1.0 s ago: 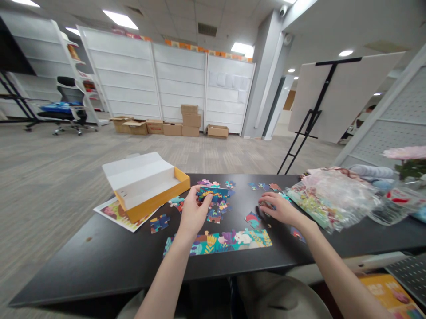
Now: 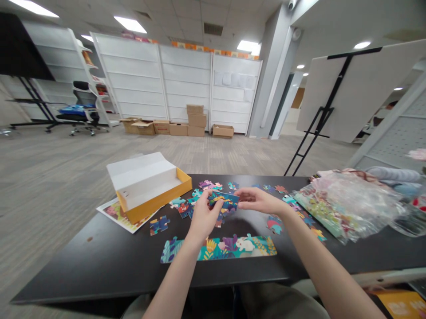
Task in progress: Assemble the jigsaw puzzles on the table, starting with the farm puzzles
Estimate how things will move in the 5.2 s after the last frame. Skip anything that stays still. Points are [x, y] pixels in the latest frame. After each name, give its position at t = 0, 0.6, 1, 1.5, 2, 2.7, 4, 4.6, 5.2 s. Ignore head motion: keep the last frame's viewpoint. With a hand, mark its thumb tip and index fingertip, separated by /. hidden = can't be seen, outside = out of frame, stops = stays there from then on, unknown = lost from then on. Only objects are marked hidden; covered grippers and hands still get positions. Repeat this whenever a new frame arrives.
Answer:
blue puzzle section with yellow pattern: [224, 199] [242, 200] [246, 206] [243, 205] [242, 205] [240, 202] [242, 196] stops
dark blue corner puzzle piece: [258, 187] [258, 187] [258, 187] [258, 187] [258, 187] [258, 187] [257, 191] [255, 195] [253, 195]
left hand: [224, 199]/[221, 195] [232, 205]/[229, 196] [228, 205]/[230, 202] [234, 191]/[236, 189] [233, 192]/[232, 183] [235, 190]/[233, 183] [243, 199]/[239, 198] stops
right hand: [239, 207]/[235, 202] [242, 198]/[245, 202] [245, 202]/[245, 200] [249, 212]/[243, 200] [247, 211]/[242, 201] [244, 207]/[240, 198] [259, 196]/[255, 189] [257, 199]/[253, 193] [256, 197]/[249, 194]

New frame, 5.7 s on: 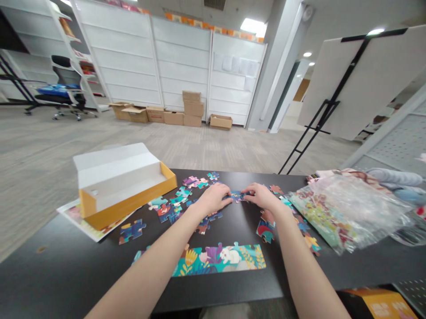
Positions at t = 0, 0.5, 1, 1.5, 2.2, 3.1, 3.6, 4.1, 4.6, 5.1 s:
purple and pink puzzle piece: hidden hidden hidden hidden hidden hidden hidden hidden [313, 221] [245, 208]
left hand: [233, 200]/[230, 199] [232, 200]/[231, 198] [229, 200]/[228, 198] [230, 198]/[228, 197] [233, 191]/[233, 186] [190, 216]/[191, 216] [180, 226]/[181, 227] [190, 224]/[192, 226] [202, 223]/[201, 227] [215, 224]/[215, 225]
right hand: [245, 197]/[241, 194] [242, 199]/[241, 194] [252, 189]/[246, 190] [245, 195]/[244, 192] [243, 190]/[243, 185] [287, 205]/[289, 202] [282, 207]/[285, 204] [291, 208]/[296, 203] [314, 214]/[317, 208] [247, 202]/[247, 195]

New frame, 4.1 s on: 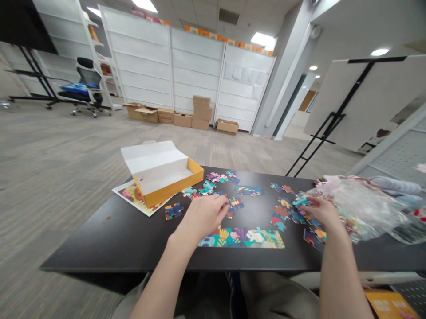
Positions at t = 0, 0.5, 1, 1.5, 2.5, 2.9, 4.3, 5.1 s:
purple and pink puzzle piece: hidden [323, 216] [264, 201] [256, 209] [262, 208] [261, 208] [263, 198] [262, 198]
left hand: [227, 206]/[227, 209] [234, 207]/[231, 211] [242, 210]/[241, 211] [241, 209]/[241, 207] [250, 202]/[249, 200] [257, 202]/[254, 200] [260, 207]/[260, 203] [260, 207]/[257, 203]
right hand: [302, 206]/[306, 202] [323, 210]/[326, 206] [266, 195]/[266, 190] [261, 204]/[255, 197] [264, 206]/[263, 204] [266, 215]/[261, 205] [264, 202]/[261, 196] [262, 198]/[259, 196]

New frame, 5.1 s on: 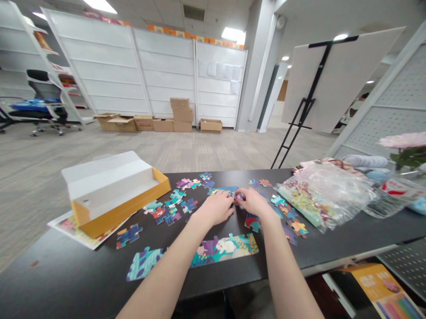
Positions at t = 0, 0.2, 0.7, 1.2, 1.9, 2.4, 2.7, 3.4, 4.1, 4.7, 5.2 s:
pink patterned puzzle piece: [184, 183] [184, 183] [184, 183] [184, 183] [184, 184] [184, 184] [184, 184] [186, 185] [224, 198] [227, 201] [227, 201]
left hand: [233, 209]/[232, 205] [234, 209]/[233, 200] [236, 209]/[234, 198] [236, 209]/[234, 198] [198, 184]/[197, 177] [183, 188]/[187, 179] [176, 194]/[184, 183] [182, 192]/[187, 184] [220, 201]/[224, 198] [226, 204]/[227, 202] [228, 204]/[228, 203]
right hand: [237, 198]/[235, 196] [238, 198]/[235, 195] [237, 200]/[234, 195] [237, 200]/[235, 194] [241, 189]/[240, 187] [241, 189]/[239, 189] [242, 190]/[240, 190] [241, 196]/[239, 194] [240, 200]/[239, 198] stops

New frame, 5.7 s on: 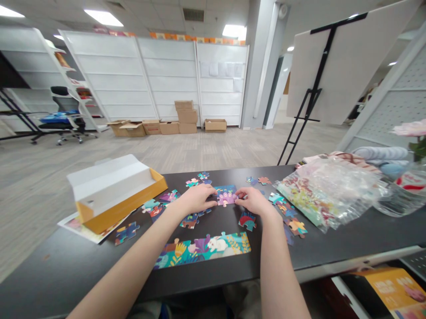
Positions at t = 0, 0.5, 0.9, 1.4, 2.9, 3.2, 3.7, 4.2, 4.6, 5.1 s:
teal and peach puzzle piece: [192, 183] [192, 183] [192, 183] [195, 181] [225, 209] [226, 209] [227, 210] [226, 209] [222, 210] [222, 210]
red and teal puzzle piece: [248, 222] [248, 222] [248, 222] [248, 222] [248, 222] [248, 222] [248, 222] [259, 223] stops
left hand: [216, 203]/[218, 197] [225, 201]/[225, 196] [191, 186]/[191, 180] [193, 187]/[192, 178] [224, 217]/[227, 209] [225, 217]/[227, 210] [225, 217]/[227, 210] [223, 217]/[225, 212] [176, 196]/[184, 190] [168, 202]/[173, 192]
right hand: [236, 201]/[234, 197] [236, 200]/[235, 197] [237, 197]/[236, 195] [237, 197]/[236, 196] [234, 198]/[234, 199] [236, 202]/[236, 201] [239, 219]/[236, 220] [257, 224]/[254, 222] [253, 212]/[255, 213] [249, 203]/[250, 205]

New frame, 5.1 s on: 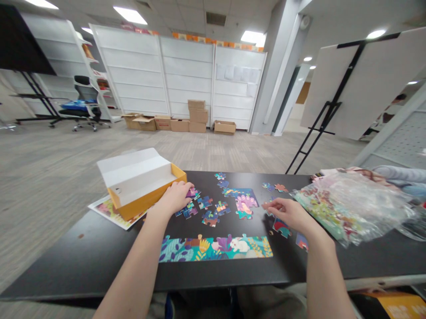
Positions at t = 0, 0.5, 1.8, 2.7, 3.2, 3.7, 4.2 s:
dark purple puzzle piece: [190, 192] [234, 199] [256, 213] [257, 212] [255, 214] stops
left hand: [188, 198]/[192, 189] [239, 206]/[234, 190] [240, 217]/[243, 215] [237, 215]/[242, 214] [236, 214]/[239, 215] [234, 215]/[239, 215] [211, 204]/[215, 202]
right hand: [268, 208]/[268, 210] [254, 201]/[252, 204] [257, 209]/[256, 210] [257, 213]/[254, 206] [258, 213]/[256, 211] [256, 212]/[255, 211] [258, 206]/[257, 207]

